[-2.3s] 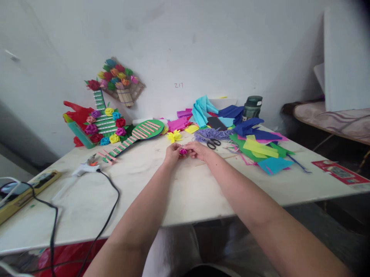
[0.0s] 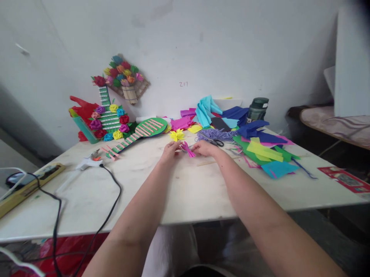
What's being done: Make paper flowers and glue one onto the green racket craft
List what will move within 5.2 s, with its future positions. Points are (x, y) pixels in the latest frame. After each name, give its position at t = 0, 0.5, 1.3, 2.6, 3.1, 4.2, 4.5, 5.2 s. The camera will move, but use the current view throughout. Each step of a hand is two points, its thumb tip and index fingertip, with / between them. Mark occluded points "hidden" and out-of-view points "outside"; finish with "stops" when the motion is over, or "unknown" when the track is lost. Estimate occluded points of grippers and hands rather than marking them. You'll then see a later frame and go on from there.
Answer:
folded magenta paper flower: (188, 149) (180, 151) (175, 151) (180, 157) (180, 157) (183, 160) stops
strand of lavender yarn: (183, 148) (176, 150) (178, 148) stops
left hand: (182, 141)/(179, 145) (173, 138)/(168, 146) (174, 139)/(172, 145) (177, 140)/(172, 146) (174, 140)/(169, 146) (178, 142)/(173, 146) (179, 143)/(175, 147) (180, 142)/(176, 147)
right hand: (194, 153)/(191, 154) (191, 152)/(184, 154) (181, 153)/(177, 155) (180, 148)/(182, 153) (180, 149)/(182, 154) (179, 150)/(181, 154) (178, 152)/(182, 156) (180, 156)/(181, 154)

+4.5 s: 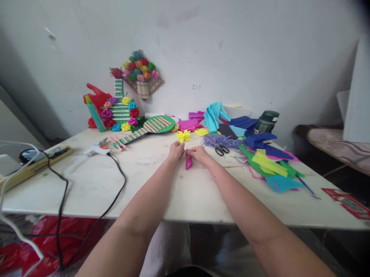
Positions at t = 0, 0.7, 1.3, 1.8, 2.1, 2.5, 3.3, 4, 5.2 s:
folded magenta paper flower: (188, 162) (188, 161) (192, 156) (196, 152) (195, 152) (195, 154) (193, 153) (192, 150) (189, 156)
strand of lavender yarn: (186, 151) (186, 150) (186, 151) (191, 147) (186, 147) (192, 148) (192, 146) (190, 148) (189, 148)
left hand: (186, 142)/(182, 146) (187, 142)/(183, 147) (181, 139)/(181, 140) (186, 144)/(189, 149) (180, 139)/(182, 146) (192, 146)/(192, 147) (192, 146)/(189, 148) (190, 147)/(188, 150) (193, 154)/(190, 151)
right hand: (184, 151)/(187, 156) (186, 156)/(187, 154) (189, 150)/(193, 152) (195, 145)/(196, 146) (193, 145)/(195, 146) (193, 145)/(194, 147) (192, 147)/(193, 147) (192, 147)/(195, 145) (188, 149)/(189, 149)

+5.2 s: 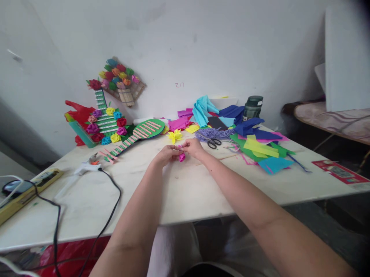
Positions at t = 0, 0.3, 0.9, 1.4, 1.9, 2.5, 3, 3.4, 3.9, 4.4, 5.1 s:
folded magenta paper flower: (182, 156) (181, 156) (182, 156) (181, 156) (182, 155) (183, 152) stops
left hand: (184, 154)/(182, 151) (184, 154)/(182, 151) (184, 152)/(184, 152) (183, 151)/(181, 152) (182, 149)/(182, 151) (183, 149)/(181, 148) (184, 147)/(181, 148) (186, 148)/(181, 147) (180, 142)/(176, 143) (184, 145)/(182, 142) (181, 144)/(180, 144)

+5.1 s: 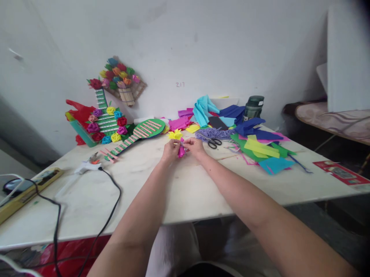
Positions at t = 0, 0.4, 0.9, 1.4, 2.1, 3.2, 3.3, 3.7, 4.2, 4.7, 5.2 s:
folded magenta paper flower: (182, 150) (183, 151) (180, 143) (189, 142) (192, 148) (190, 150) (189, 148) (186, 154) (182, 149) (186, 148) (189, 145)
strand of lavender yarn: (183, 145) (183, 145) (185, 150) (186, 149) (188, 146) (184, 145) (191, 144) (191, 144) (191, 142) (183, 147) (178, 145)
left hand: (182, 144)/(181, 144) (185, 145)/(182, 146) (175, 141)/(174, 141) (185, 143)/(182, 147) (189, 146)/(184, 149) (184, 143)/(181, 146) (183, 143)/(181, 144) (188, 149)/(183, 150) (183, 143)/(181, 148) (185, 140)/(181, 145) (169, 142)/(166, 140)
right hand: (181, 143)/(184, 144) (181, 143)/(184, 143) (182, 142)/(185, 143) (189, 138)/(192, 139) (187, 139)/(191, 141) (188, 136)/(194, 139) (189, 135)/(194, 138) (191, 136)/(193, 139) (198, 135)/(198, 131) (183, 143)/(183, 150) (186, 144)/(189, 146)

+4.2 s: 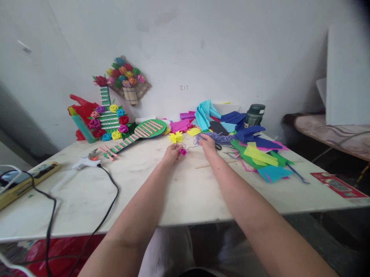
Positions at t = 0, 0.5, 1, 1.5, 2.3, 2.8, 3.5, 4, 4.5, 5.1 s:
folded magenta paper flower: (183, 151) (186, 151) (190, 147) (189, 145) (187, 148) (187, 148) (186, 148) (182, 145) (176, 142) (187, 147)
black-handled scissors: (217, 146) (217, 146) (217, 146) (217, 146) (217, 146) (217, 146) (210, 145) (213, 148) (208, 140) (199, 143)
strand of lavender yarn: (191, 145) (184, 149) (178, 147) (182, 150) (185, 152) (185, 151) (183, 153) (183, 151) (184, 148) hidden
left hand: (184, 145)/(181, 150) (186, 143)/(182, 147) (170, 144)/(167, 141) (169, 138)/(167, 137) (185, 151)/(185, 150) (187, 148)/(184, 150) (185, 145)/(180, 150) (181, 143)/(177, 149) (176, 141)/(175, 144) (189, 146)/(186, 150)
right hand: (199, 139)/(199, 135) (184, 146)/(183, 152) (187, 147)/(189, 149) (186, 145)/(189, 149) (185, 150)/(188, 147) (186, 148)/(186, 149) (211, 146)/(211, 143) (207, 146)/(210, 149) (203, 138)/(202, 140) (190, 144)/(193, 145)

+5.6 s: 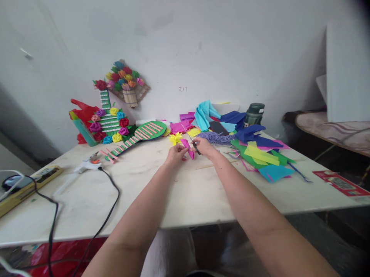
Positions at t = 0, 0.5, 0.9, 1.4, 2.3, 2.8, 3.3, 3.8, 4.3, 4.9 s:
black-handled scissors: (194, 145) (191, 142) (190, 143) (195, 144) (196, 152) (194, 153) (190, 152) (189, 150) stops
left hand: (190, 148)/(186, 151) (187, 148)/(183, 152) (183, 146)/(183, 149) (180, 145)/(180, 148) (177, 144)/(177, 148) (180, 145)/(178, 149) (183, 145)/(180, 151) stops
right hand: (191, 150)/(190, 143) (189, 149)/(190, 143) (187, 150)/(188, 144) (188, 144)/(191, 146) (194, 151)/(195, 160) (190, 149)/(192, 156) (186, 148)/(190, 157) (186, 144)/(187, 153) stops

